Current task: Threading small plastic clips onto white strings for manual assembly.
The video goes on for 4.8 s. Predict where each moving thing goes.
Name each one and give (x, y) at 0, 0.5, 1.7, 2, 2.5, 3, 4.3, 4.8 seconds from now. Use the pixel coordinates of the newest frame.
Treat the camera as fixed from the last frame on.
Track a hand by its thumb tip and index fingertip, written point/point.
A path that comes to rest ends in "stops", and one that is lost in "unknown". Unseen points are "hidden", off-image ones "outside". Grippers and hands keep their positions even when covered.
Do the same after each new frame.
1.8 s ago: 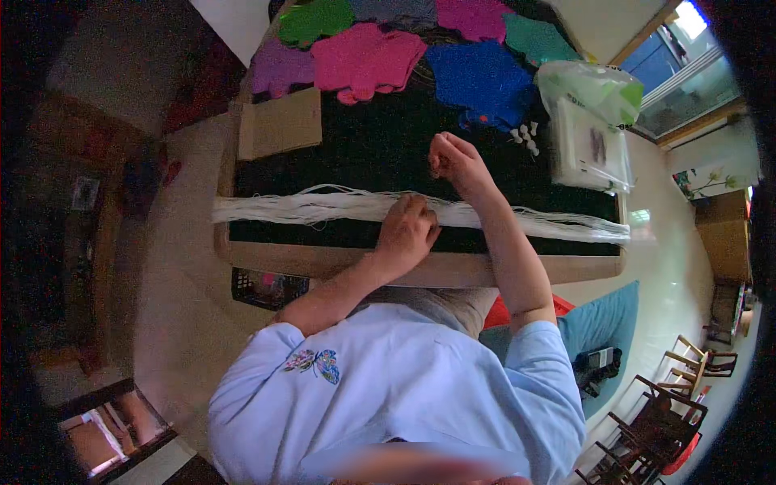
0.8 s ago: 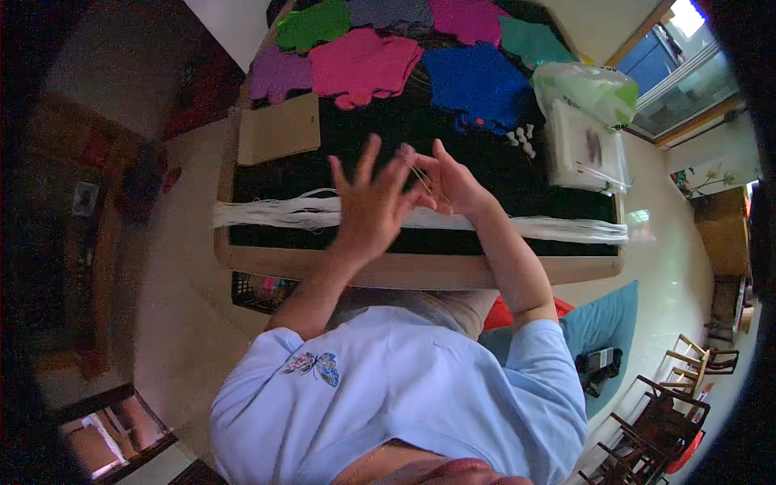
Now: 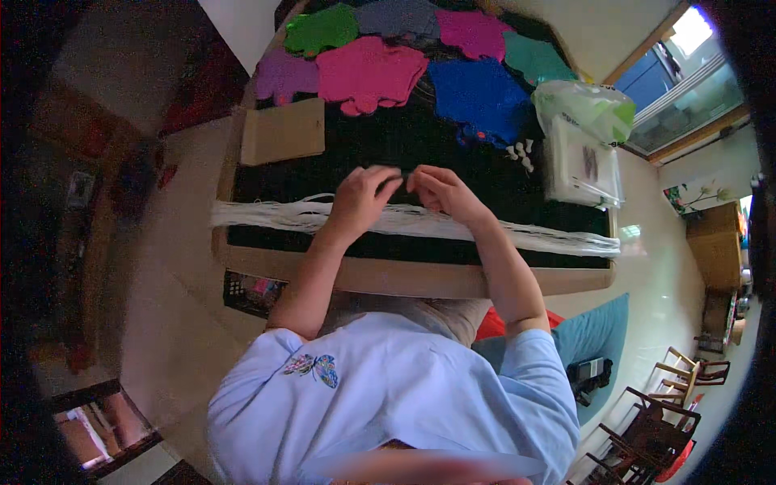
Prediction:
white string: (404, 181) (400, 205) (399, 167) (401, 170) (406, 181) (400, 195) (404, 175) (405, 188)
left hand: (396, 181)/(399, 156) (402, 200)/(391, 208) (379, 174)/(404, 183) (390, 177)/(409, 191) (370, 175)/(400, 192) (398, 194)/(399, 202) (374, 174)/(409, 196) (380, 174)/(404, 198)
right hand: (417, 174)/(412, 189) (407, 203)/(410, 215) (413, 191)/(416, 207) (414, 194)/(415, 207) (412, 201)/(412, 217) (419, 187)/(418, 207) (414, 205)/(418, 222) (410, 204)/(407, 217)

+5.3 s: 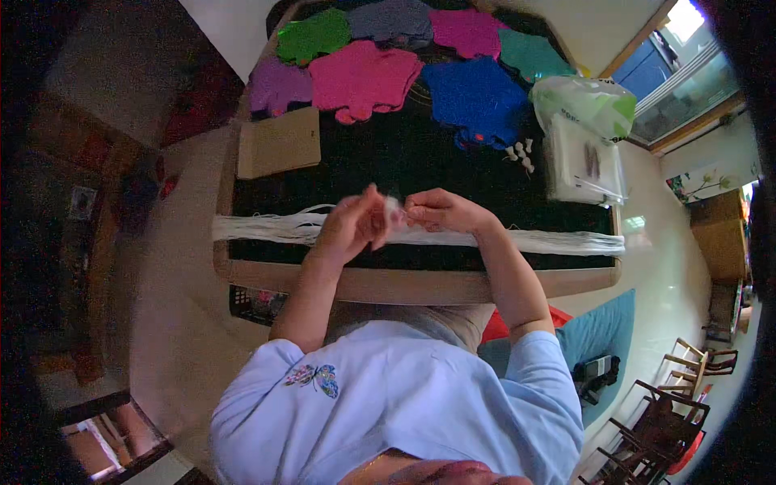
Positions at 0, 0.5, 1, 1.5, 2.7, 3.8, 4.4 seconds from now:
white string: (392, 206) (396, 197) (395, 208) (394, 211) (396, 193) (400, 196) (406, 189)
left hand: (369, 189)/(398, 205) (392, 203)/(395, 213) (386, 191)/(396, 209) (381, 184)/(380, 178) (394, 194)/(394, 195) (397, 198)/(395, 202) (400, 193)/(399, 194)
right hand: (409, 211)/(409, 223) (420, 181)/(414, 169) (405, 212)/(403, 198) (407, 216)/(407, 208) (408, 210)/(400, 197) (411, 212)/(408, 154) (405, 207)/(400, 211)

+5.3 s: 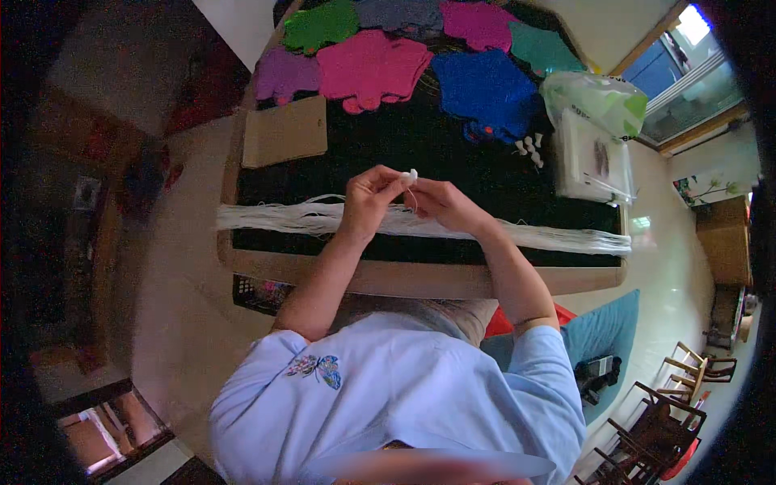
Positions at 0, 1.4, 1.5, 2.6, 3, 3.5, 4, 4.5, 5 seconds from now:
white string: (411, 177) (413, 195) (416, 194) (412, 184) (416, 187) (408, 184) (406, 174) stops
left hand: (410, 183)/(408, 180) (416, 198)/(412, 200) (413, 193)/(410, 197) (406, 180)/(406, 184) (408, 185)/(408, 190) (406, 180)/(406, 184) (404, 177)/(404, 179) stops
right hand: (411, 199)/(405, 198) (420, 192)/(419, 187) (423, 188)/(422, 182) (424, 191)/(430, 187) (429, 186)/(434, 182) (422, 197)/(425, 193) (428, 179)/(433, 176) (424, 175)/(430, 153) (415, 196)/(410, 187)

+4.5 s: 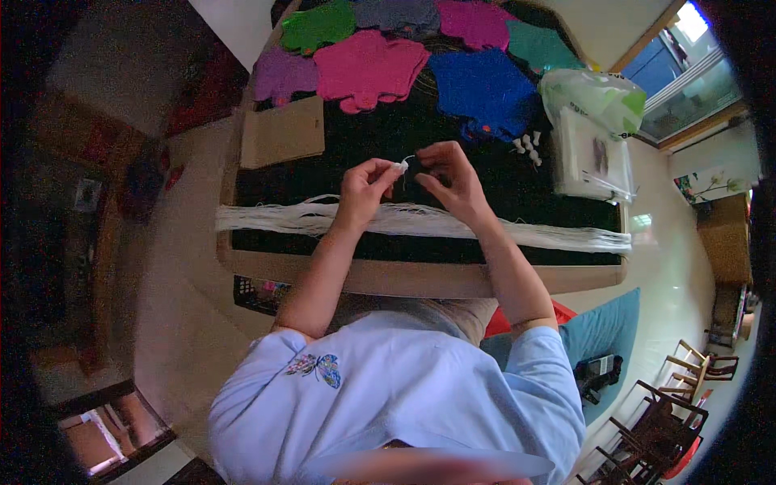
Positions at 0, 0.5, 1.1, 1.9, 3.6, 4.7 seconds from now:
white string: (403, 166) (405, 171) (409, 171) (407, 170) (419, 190) hidden
left hand: (400, 171)/(400, 170) (402, 174)/(399, 173) (405, 177)/(401, 175) (399, 176)/(396, 174) (408, 186)/(405, 183) (402, 183)/(403, 176)
right hand: (421, 174)/(427, 152) (412, 195)/(407, 187) (416, 184)/(416, 182) (412, 189)/(414, 158) (426, 180)/(425, 178) (539, 125)/(544, 123)

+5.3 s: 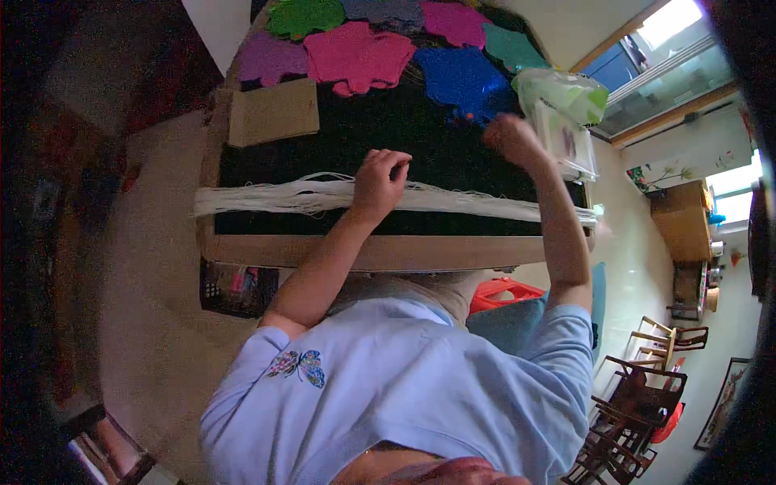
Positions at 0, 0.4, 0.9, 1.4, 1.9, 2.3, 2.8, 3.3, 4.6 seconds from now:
white string: hidden hidden (485, 181) (460, 169) (384, 142) (395, 158) (360, 157) (380, 167) (383, 136)
left hand: (395, 165)/(397, 159) (405, 174)/(408, 169) (407, 176)/(409, 170) (384, 159)/(381, 156) (368, 142)/(365, 145) (393, 160)/(394, 143) (309, 118)/(319, 121) (385, 140)/(388, 139) (377, 136)/(389, 149)
right hand: (488, 135)/(486, 136) (504, 184)/(502, 182) (493, 174)/(494, 172) (381, 147)/(381, 140) (404, 140)/(396, 144) (399, 149)/(396, 153) (406, 152)/(404, 153) (390, 183)/(385, 178) (399, 160)/(397, 168)

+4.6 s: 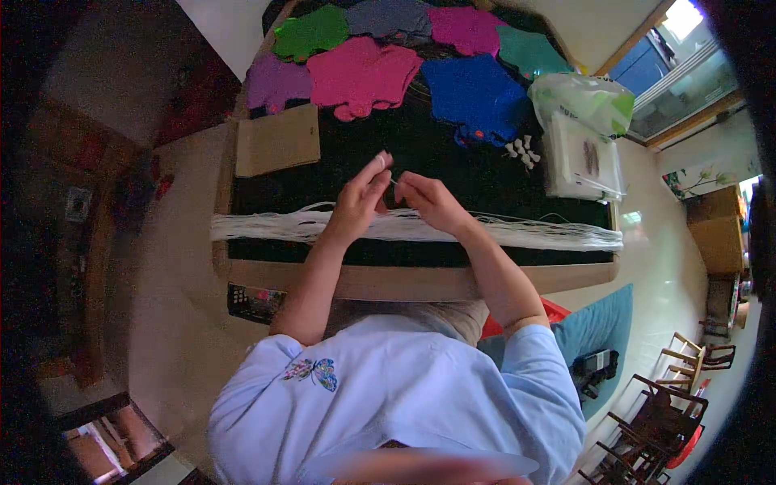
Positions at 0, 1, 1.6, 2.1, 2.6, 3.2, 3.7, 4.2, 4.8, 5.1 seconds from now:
white string: (384, 164) (379, 165) (381, 195) (388, 180) (382, 187) (384, 181) (399, 199) (384, 164) (380, 163) (393, 187)
left hand: (375, 166)/(393, 176) (373, 174)/(390, 190) (364, 177)/(388, 187) (385, 183)/(394, 194) (377, 180)/(392, 191) (384, 182)/(394, 187) (392, 200)/(400, 199) (391, 184)/(398, 187) (384, 177)/(393, 181) (392, 189)/(396, 198)
right hand: (401, 189)/(401, 197) (399, 196)/(400, 205) (396, 202)/(395, 210) (400, 192)/(400, 202) (398, 198)/(398, 207) (399, 197)/(398, 205) (405, 188)/(403, 196) (405, 187)/(403, 194) (405, 188)/(402, 196) (409, 177)/(405, 178)

